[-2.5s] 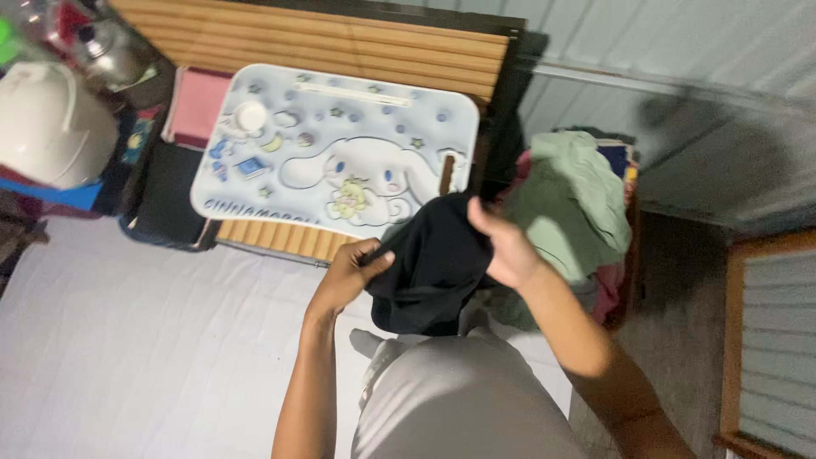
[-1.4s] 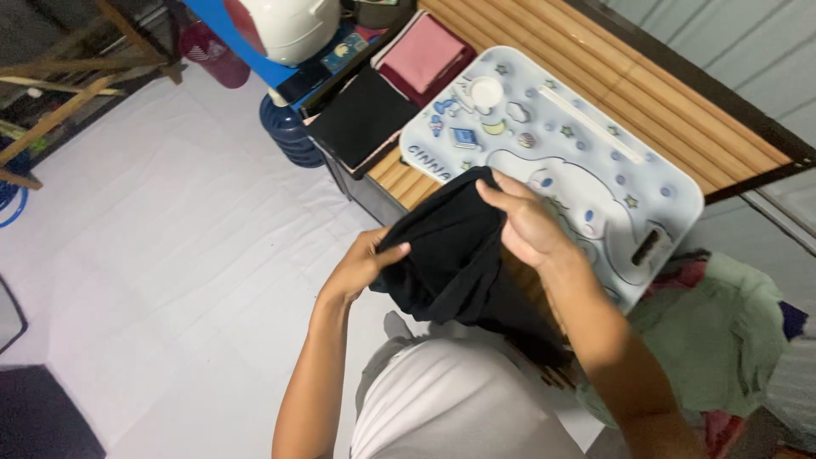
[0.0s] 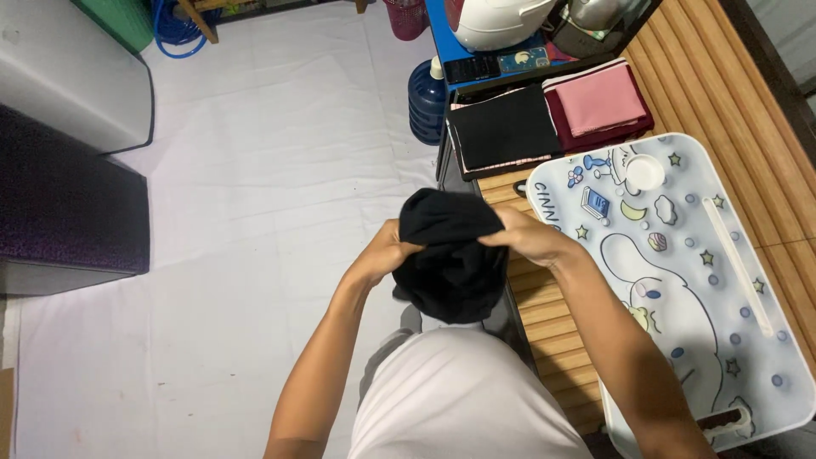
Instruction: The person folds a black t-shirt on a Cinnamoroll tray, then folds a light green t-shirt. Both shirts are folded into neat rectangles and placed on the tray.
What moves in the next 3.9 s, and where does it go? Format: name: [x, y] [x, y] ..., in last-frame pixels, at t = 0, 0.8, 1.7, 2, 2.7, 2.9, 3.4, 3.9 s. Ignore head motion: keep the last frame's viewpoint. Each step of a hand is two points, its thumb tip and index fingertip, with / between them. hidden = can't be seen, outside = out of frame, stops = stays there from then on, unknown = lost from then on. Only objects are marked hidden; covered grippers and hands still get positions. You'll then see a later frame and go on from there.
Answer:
black t-shirt: [450, 252] [443, 226] [481, 176] [498, 183] [428, 219] [409, 238] [435, 208] [418, 198]
left hand: [423, 246]/[429, 239] [416, 175]/[413, 186] [391, 204]/[395, 199] [443, 244]/[445, 226] [419, 192]/[403, 210] [422, 196]/[436, 175] [362, 229]/[346, 230] [408, 207]/[420, 158]
right hand: [478, 240]/[462, 223] [505, 182]/[503, 168] [502, 208]/[511, 94] [526, 211]/[539, 92] [453, 221]/[463, 172] [452, 208]/[444, 194] [529, 148]/[526, 143] [456, 222]/[441, 220]

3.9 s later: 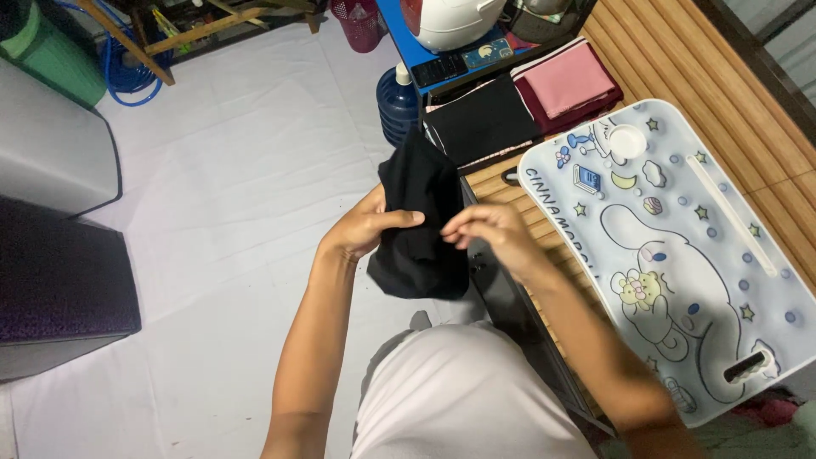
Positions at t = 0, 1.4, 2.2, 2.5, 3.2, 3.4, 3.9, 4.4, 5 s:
black t-shirt: [421, 210] [436, 216] [479, 203] [488, 196] [498, 203] [493, 212] [531, 216] [537, 178] [667, 131]
left hand: [414, 222]/[414, 172] [361, 182]/[362, 175] [396, 236]/[397, 225] [400, 190]/[396, 191] [410, 207]/[402, 195] [403, 209]/[389, 198] [408, 221]/[386, 234] [452, 178]/[432, 110] [492, 190]/[495, 183]
right hand: [464, 227]/[449, 228] [521, 181]/[526, 140] [548, 128]/[543, 144] [590, 121]/[575, 137] [618, 127]/[616, 135] [600, 152]/[610, 149] [620, 137]/[607, 149] [616, 129]/[621, 117] outside

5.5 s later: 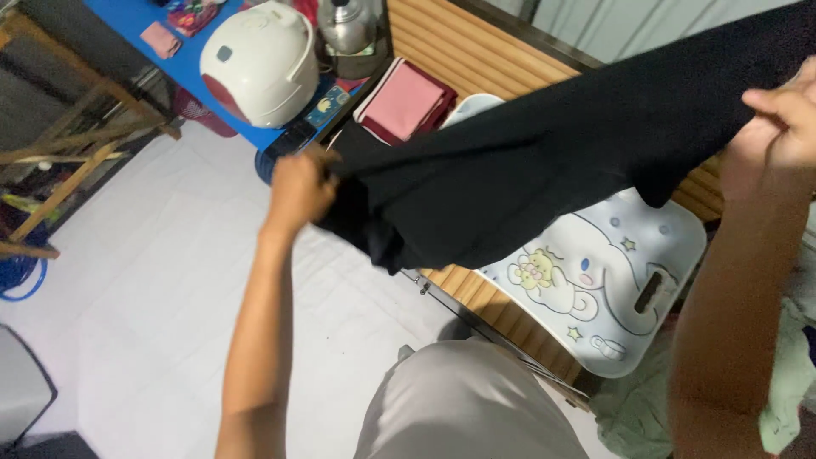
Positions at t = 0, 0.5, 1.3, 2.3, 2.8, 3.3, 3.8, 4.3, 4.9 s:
black t-shirt: [548, 156] [638, 107] [561, 193] [574, 158] [679, 108] [644, 119] [605, 193] [547, 238] [541, 260]
left hand: [334, 177]/[338, 162] [390, 77]/[409, 16] [407, 180]/[413, 166] [430, 86]/[438, 67] outside [453, 18]/[462, 9] [383, 109]/[393, 102] [351, 210]/[369, 206] [344, 220]/[354, 215]
right hand: [762, 99]/[784, 62] outside [661, 268]/[712, 248] [750, 245]/[734, 198] outside outside [809, 319]/[799, 329] [644, 407]/[636, 375] [617, 435]/[620, 426]

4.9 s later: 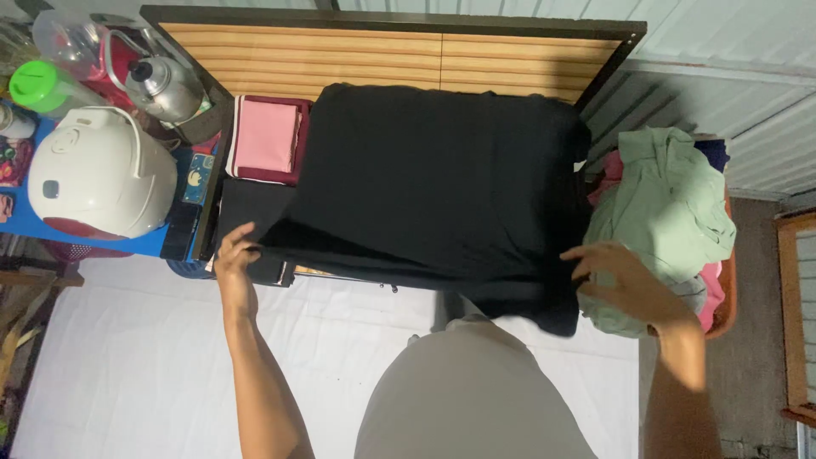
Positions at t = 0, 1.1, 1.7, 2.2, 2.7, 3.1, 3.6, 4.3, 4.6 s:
black t-shirt: [440, 191] [427, 109] [431, 130] [429, 134] [418, 127] [394, 92] [400, 107] [392, 99] [422, 90]
left hand: [253, 259]/[260, 250] [451, 179]/[446, 151] [402, 197]/[404, 189] [425, 186]/[422, 184] [420, 168]/[418, 166] [327, 108]/[317, 104] [345, 130]/[334, 127] [436, 155]/[396, 119] [370, 170]/[352, 163]
right hand: [578, 294]/[576, 285] [434, 155]/[431, 142] [534, 148]/[528, 143] [555, 130]/[551, 115] [564, 80]/[548, 75] outside [512, 20]/[514, 15] [482, 51]/[488, 58] outside/[569, 6]

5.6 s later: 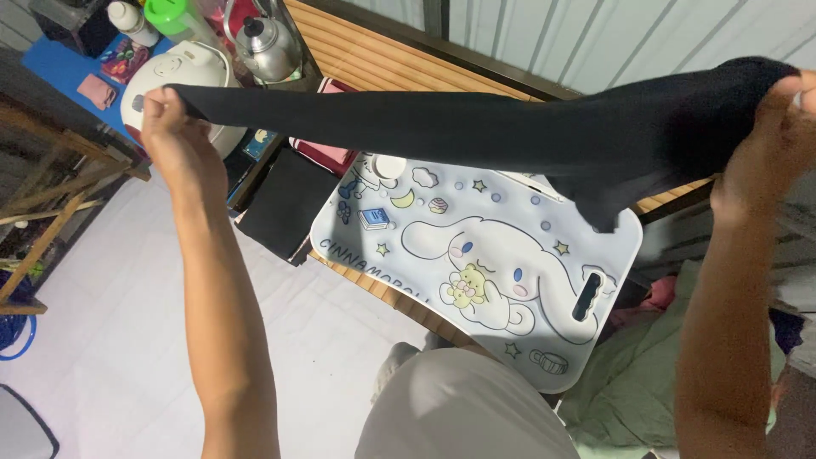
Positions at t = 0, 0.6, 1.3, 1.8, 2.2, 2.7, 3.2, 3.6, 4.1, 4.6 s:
black t-shirt: [510, 134] [441, 186] [439, 194] [455, 200] [441, 198] [365, 237] [288, 264] [125, 337] [44, 433] outside
left hand: [169, 93]/[179, 99] [213, 148]/[215, 153] [227, 166]/[235, 169] [381, 225]/[372, 217] [389, 259]/[375, 256] [263, 250]/[264, 263] [183, 330]/[184, 326] outside outside outside
right hand: [781, 86]/[769, 79] [639, 102]/[637, 123] [636, 143]/[631, 153] [438, 217]/[439, 182] [405, 230]/[401, 221] [345, 228]/[354, 214] [261, 197]/[254, 178] [235, 187]/[257, 186] [199, 258]/[183, 258] [179, 314]/[168, 309]

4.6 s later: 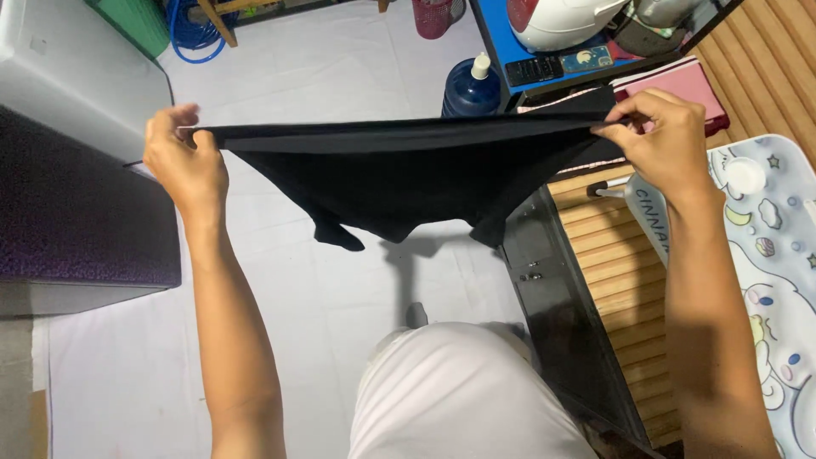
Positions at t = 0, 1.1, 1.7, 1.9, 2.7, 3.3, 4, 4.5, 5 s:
black t-shirt: [405, 172] [409, 161] [429, 181] [457, 194] [414, 148] [460, 140] outside outside outside
left hand: [197, 137]/[197, 113] [220, 122]/[217, 118] [332, 102]/[330, 97] [464, 156]/[458, 134] [377, 25]/[376, 17] outside unknown
right hand: [601, 129]/[607, 118] [627, 117]/[626, 103] [552, 123]/[548, 120] [490, 142]/[482, 136] [473, 242]/[489, 221] [592, 267]/[605, 236] outside outside outside

